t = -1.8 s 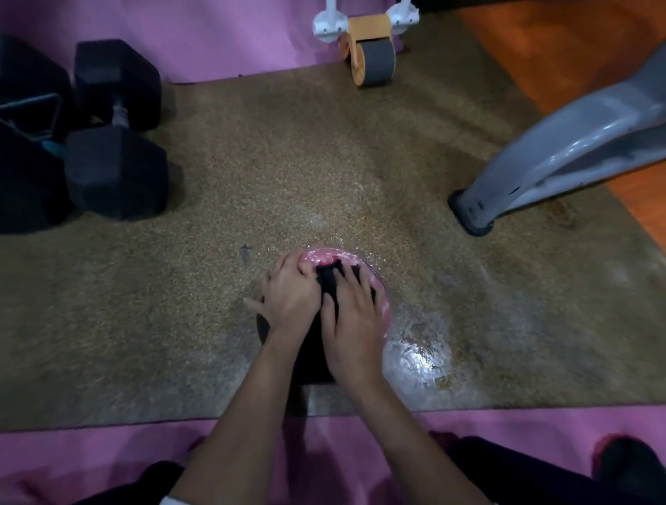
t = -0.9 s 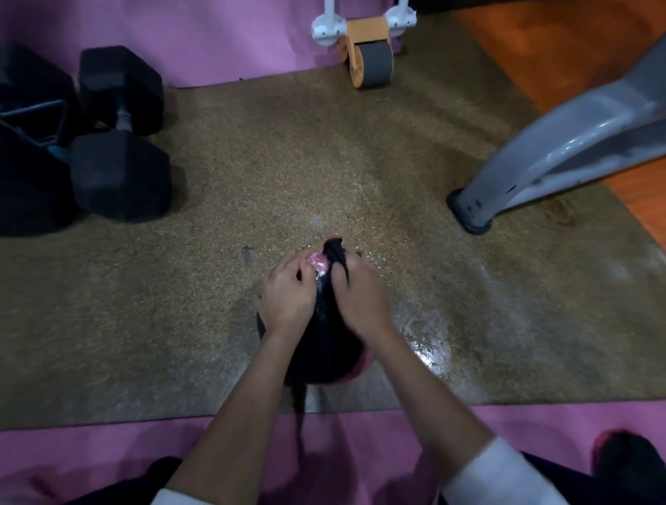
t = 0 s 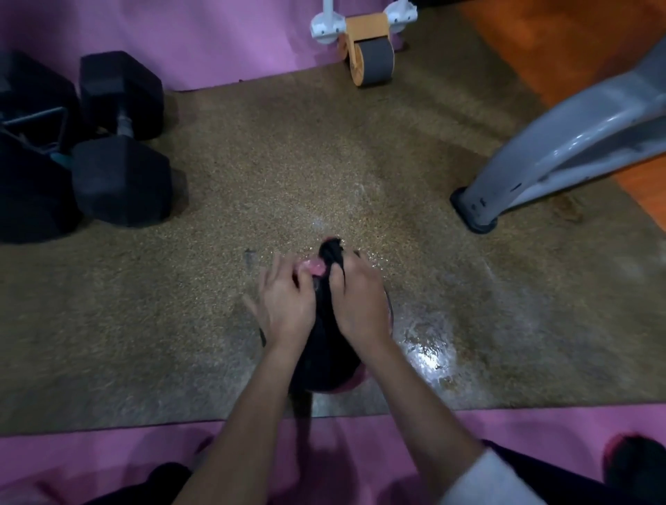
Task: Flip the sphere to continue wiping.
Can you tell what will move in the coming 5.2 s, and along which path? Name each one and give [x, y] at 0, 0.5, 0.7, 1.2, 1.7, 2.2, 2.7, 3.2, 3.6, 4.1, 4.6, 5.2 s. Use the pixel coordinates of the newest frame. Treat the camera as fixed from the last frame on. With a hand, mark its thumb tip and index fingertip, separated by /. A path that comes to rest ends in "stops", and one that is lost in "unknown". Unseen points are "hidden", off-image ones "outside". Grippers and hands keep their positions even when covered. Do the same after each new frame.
black cloth with pink trim: [333, 277] [332, 300] [324, 270] [324, 266] [331, 292] [327, 286] [332, 268] [327, 259] [323, 262] [318, 270] [329, 289] [321, 266]
left hand: [302, 263]/[300, 254] [300, 272]/[305, 259] [304, 265]/[313, 264] [293, 266]/[293, 261] [302, 278]/[309, 258] [310, 273]/[318, 257] [302, 272]/[298, 262] [304, 274]/[307, 262] [300, 275]/[306, 261] [304, 270]/[305, 259] [309, 265]/[311, 257] [310, 269]/[313, 262]
right hand: [340, 266]/[337, 263] [325, 315]/[323, 290] [328, 257]/[329, 265] [331, 259]/[330, 261] [330, 296]/[324, 280] [337, 273]/[331, 273] [346, 253]/[341, 266] [335, 252]/[332, 264] [332, 247]/[330, 262] [324, 255]/[321, 265] [322, 298]/[319, 276] [324, 251]/[324, 266]

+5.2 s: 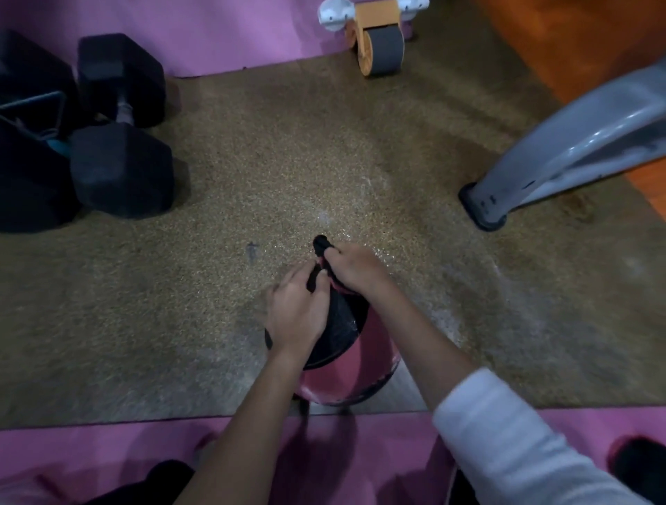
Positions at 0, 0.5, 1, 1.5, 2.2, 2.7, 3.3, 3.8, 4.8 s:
pink and black medicine ball: [333, 335] [332, 335] [335, 339] [343, 319] [355, 322] [354, 322] [353, 319] [344, 329] [341, 327]
black cloth with pink trim: [328, 262] [332, 281] [392, 294] [401, 283] [349, 283] [360, 260] [344, 288] [355, 292] [353, 257]
left hand: [318, 267]/[320, 259] [313, 267]/[319, 258] [311, 268]/[321, 290] [312, 253]/[315, 247] [327, 266]/[328, 254] [330, 262]/[327, 255] [315, 265]/[322, 262] [312, 268]/[323, 260] [323, 261]/[327, 256]
right hand: [332, 248]/[330, 263] [337, 279]/[330, 275] [374, 269]/[367, 293] [394, 261]/[381, 275] [352, 277]/[348, 268] [366, 241]/[363, 255] [333, 299]/[334, 277] [367, 279]/[361, 270] [348, 251]/[348, 259]

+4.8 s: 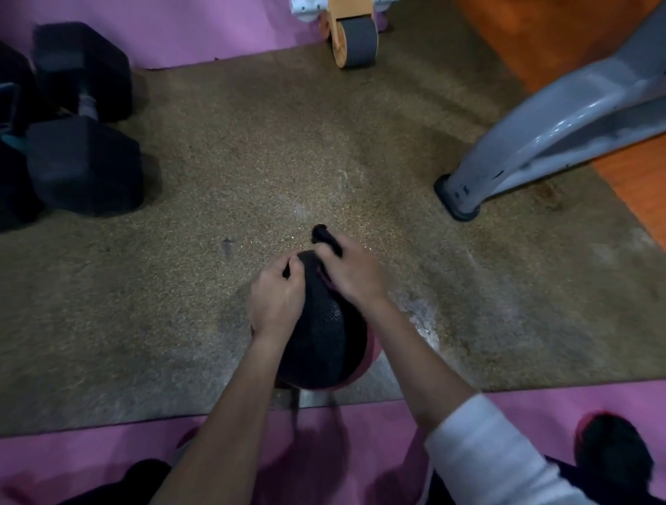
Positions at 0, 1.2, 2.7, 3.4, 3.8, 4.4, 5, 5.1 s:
pink and black medicine ball: [315, 320] [294, 325] [302, 325] [328, 309] [315, 309] [312, 319] [314, 324] [316, 326]
black cloth with pink trim: [326, 250] [306, 254] [324, 280] [384, 270] [351, 276] [314, 265] [307, 304] [300, 282]
left hand: [295, 254]/[300, 250] [282, 257]/[282, 252] [271, 264]/[278, 254] [273, 261]/[288, 255] [303, 253]/[293, 235] [284, 264]/[270, 244] [275, 280]/[282, 265] [280, 277]/[287, 266]
right hand: [320, 243]/[321, 252] [306, 249]/[306, 254] [324, 272]/[318, 270] [375, 261]/[360, 257] [342, 283]/[348, 255] [314, 266]/[306, 247] [306, 320]/[305, 288] [299, 281]/[299, 273]

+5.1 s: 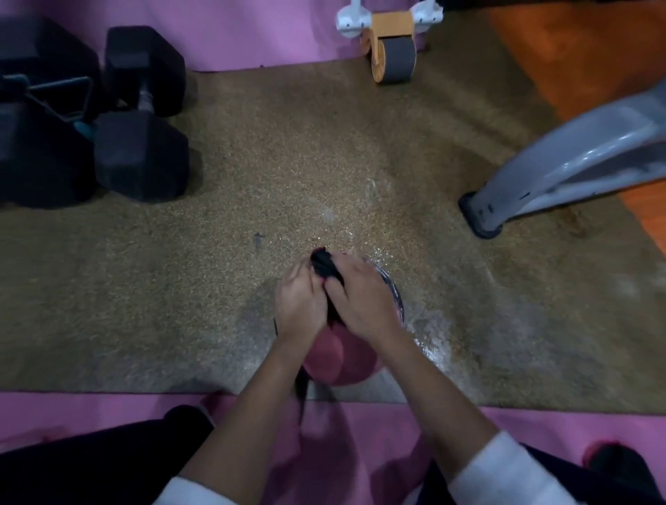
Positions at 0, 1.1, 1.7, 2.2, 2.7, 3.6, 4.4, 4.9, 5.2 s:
pink and black medicine ball: [339, 320] [328, 320] [326, 315] [328, 320] stops
black cloth with pink trim: [329, 277] [311, 290] [327, 250] [332, 255] [329, 278] [329, 287] [320, 282] [331, 270] [332, 298]
left hand: [312, 270]/[317, 262] [290, 282]/[297, 264] [283, 272]/[292, 260] [316, 260]/[316, 251] [310, 261]/[316, 252] [307, 266]/[311, 254] [308, 266]/[318, 262] [308, 263]/[318, 252] [296, 264]/[306, 254]
right hand: [330, 276]/[328, 269] [304, 302]/[303, 284] [327, 244]/[329, 254] [336, 249]/[333, 257] [330, 275]/[327, 267] [330, 287]/[327, 269] [321, 281]/[314, 265] [335, 262]/[330, 263] [324, 311]/[329, 286]

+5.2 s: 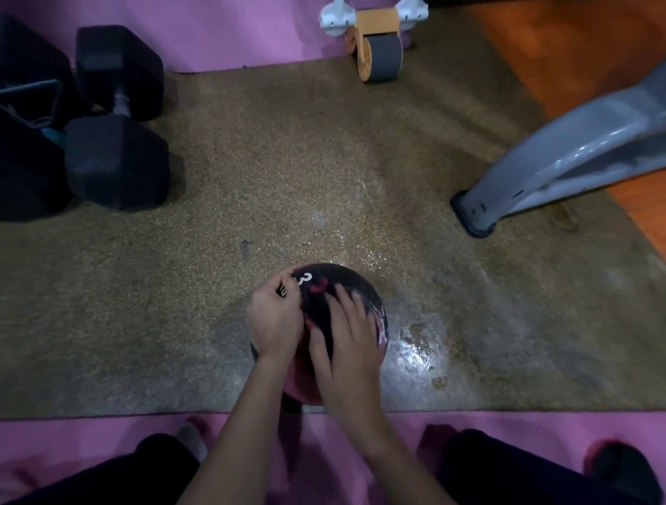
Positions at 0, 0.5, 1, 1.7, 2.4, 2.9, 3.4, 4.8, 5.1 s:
black cloth with pink trim: [324, 310] [337, 289] [342, 263] [335, 272] [326, 313] [340, 282] [346, 271] [322, 303] [320, 291]
left hand: [285, 275]/[296, 263] [321, 279]/[322, 260] [310, 277]/[313, 262] [310, 275]/[313, 261] [306, 270]/[313, 258] [312, 274]/[315, 264] [311, 272]/[313, 262] [294, 266]/[303, 260] [302, 275]/[309, 266]
right hand: [316, 325]/[321, 297] [341, 287]/[332, 271] [346, 260]/[338, 269] [338, 267]/[332, 269] [329, 316]/[326, 285] [343, 274]/[333, 277] [353, 261]/[344, 275] [325, 307]/[321, 284] [323, 295]/[319, 280]

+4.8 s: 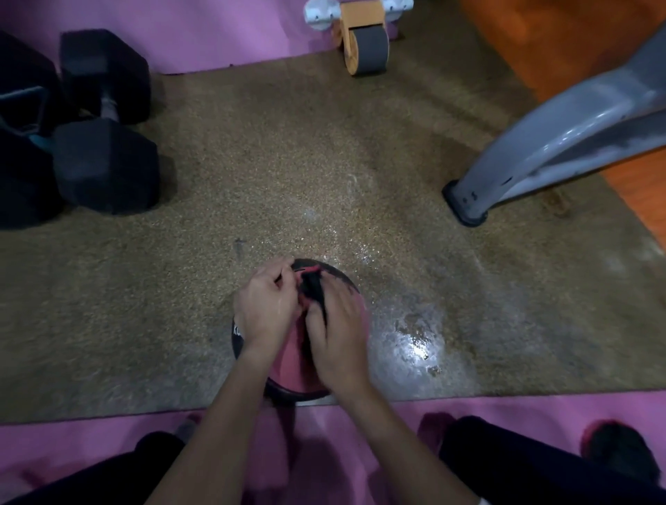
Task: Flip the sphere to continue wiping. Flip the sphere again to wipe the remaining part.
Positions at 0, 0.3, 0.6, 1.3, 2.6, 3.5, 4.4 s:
pink and black medicine ball: [301, 330] [305, 334] [317, 337] [323, 326] [319, 327] [311, 329] [311, 333]
black cloth with pink trim: [312, 298] [310, 286] [355, 275] [375, 278] [317, 319] [323, 290] [353, 282]
left hand: [284, 263]/[293, 256] [292, 271]/[299, 261] [291, 275]/[280, 272] [284, 275]/[281, 262] [303, 264]/[297, 256] [281, 273]/[275, 261] [301, 278]/[286, 262]
right hand: [315, 301]/[311, 279] [313, 289]/[308, 275] [351, 264]/[345, 276] [376, 272]/[360, 279] [315, 334]/[320, 299] [326, 285]/[320, 279] [358, 263]/[348, 277]

